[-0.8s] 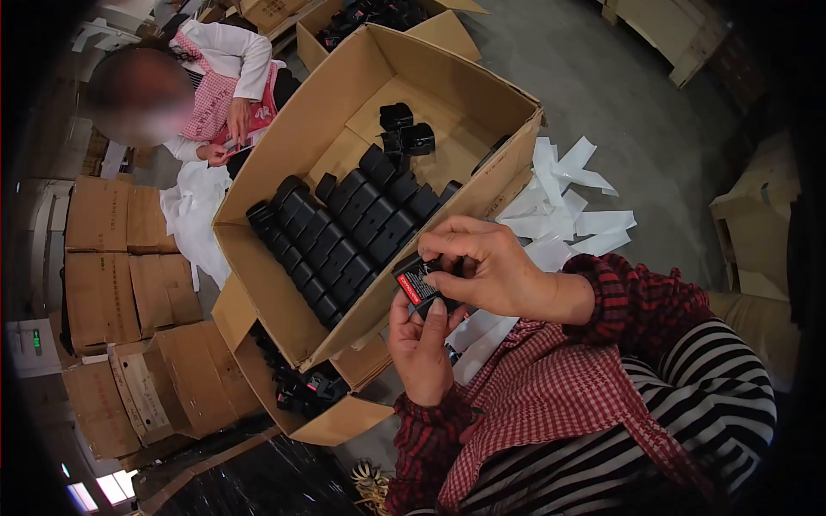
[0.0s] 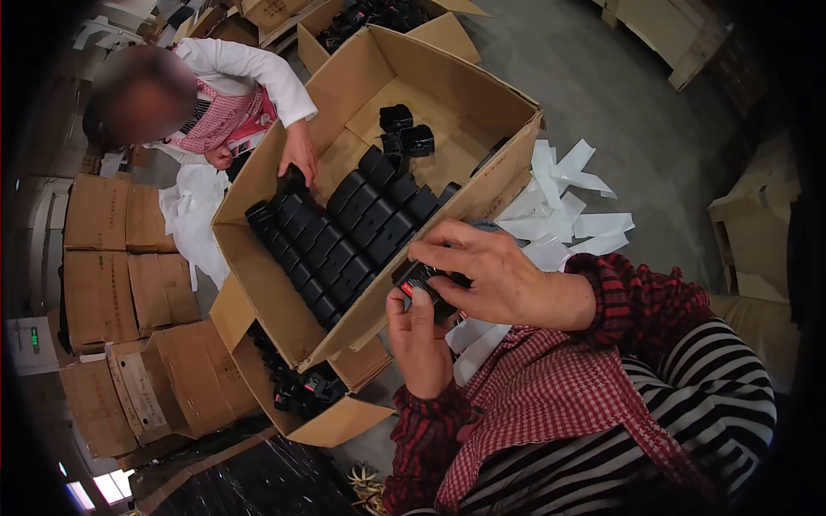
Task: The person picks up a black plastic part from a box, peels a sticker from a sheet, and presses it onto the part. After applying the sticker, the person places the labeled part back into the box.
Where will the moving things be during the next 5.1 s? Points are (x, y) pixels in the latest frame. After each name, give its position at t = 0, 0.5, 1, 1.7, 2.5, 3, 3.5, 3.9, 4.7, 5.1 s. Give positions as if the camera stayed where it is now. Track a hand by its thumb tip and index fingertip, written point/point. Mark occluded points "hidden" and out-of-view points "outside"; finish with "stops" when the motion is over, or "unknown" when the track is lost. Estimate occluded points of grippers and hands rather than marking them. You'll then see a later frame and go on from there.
black plastic part with label: (423, 285) (421, 270) (419, 270) (440, 274) (288, 388) hidden hidden hidden hidden hidden
white sticker sheet strip: (476, 343) (476, 343) (476, 343) (476, 343) (476, 343) (469, 305) (501, 296) (508, 294) (496, 266) (501, 268)
black and red sticker: hidden hidden (466, 305) (466, 305) (466, 305) (469, 296) (485, 288) (488, 279) (503, 178) (499, 154)
left hand: (418, 293)/(420, 278) (404, 275)/(419, 267) (395, 274)/(410, 269) (404, 285)/(424, 263) (270, 396)/(270, 396) (463, 304)/(454, 285) (490, 301)/(491, 295) (477, 300)/(479, 287) (461, 194)/(445, 189) (461, 195)/(445, 174)
right hand: (441, 279)/(420, 249) (445, 271)/(425, 230) (490, 209)/(489, 174) (440, 246)/(427, 225) (473, 243)/(464, 241) (490, 290)/(475, 269) (502, 282)/(494, 269) (509, 271)/(506, 266) (537, 211)/(530, 152) (535, 201)/(533, 138)

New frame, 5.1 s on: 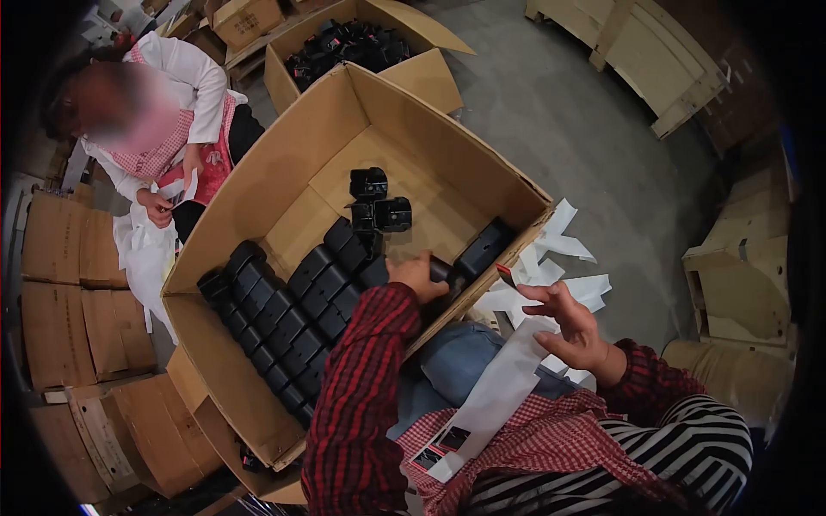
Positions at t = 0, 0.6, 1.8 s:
black plastic part: (443, 277) (466, 423) (464, 470)
white sticker sheet strip: (494, 396) (493, 450) (493, 450)
black and red sticker: (506, 275) (458, 309) (447, 456)
left hand: (445, 290)/(426, 260) (432, 393)/(416, 350) (470, 467)/(459, 441)
right hand: (542, 335)/(555, 272) (475, 414)/(492, 291) (473, 457)/(470, 450)

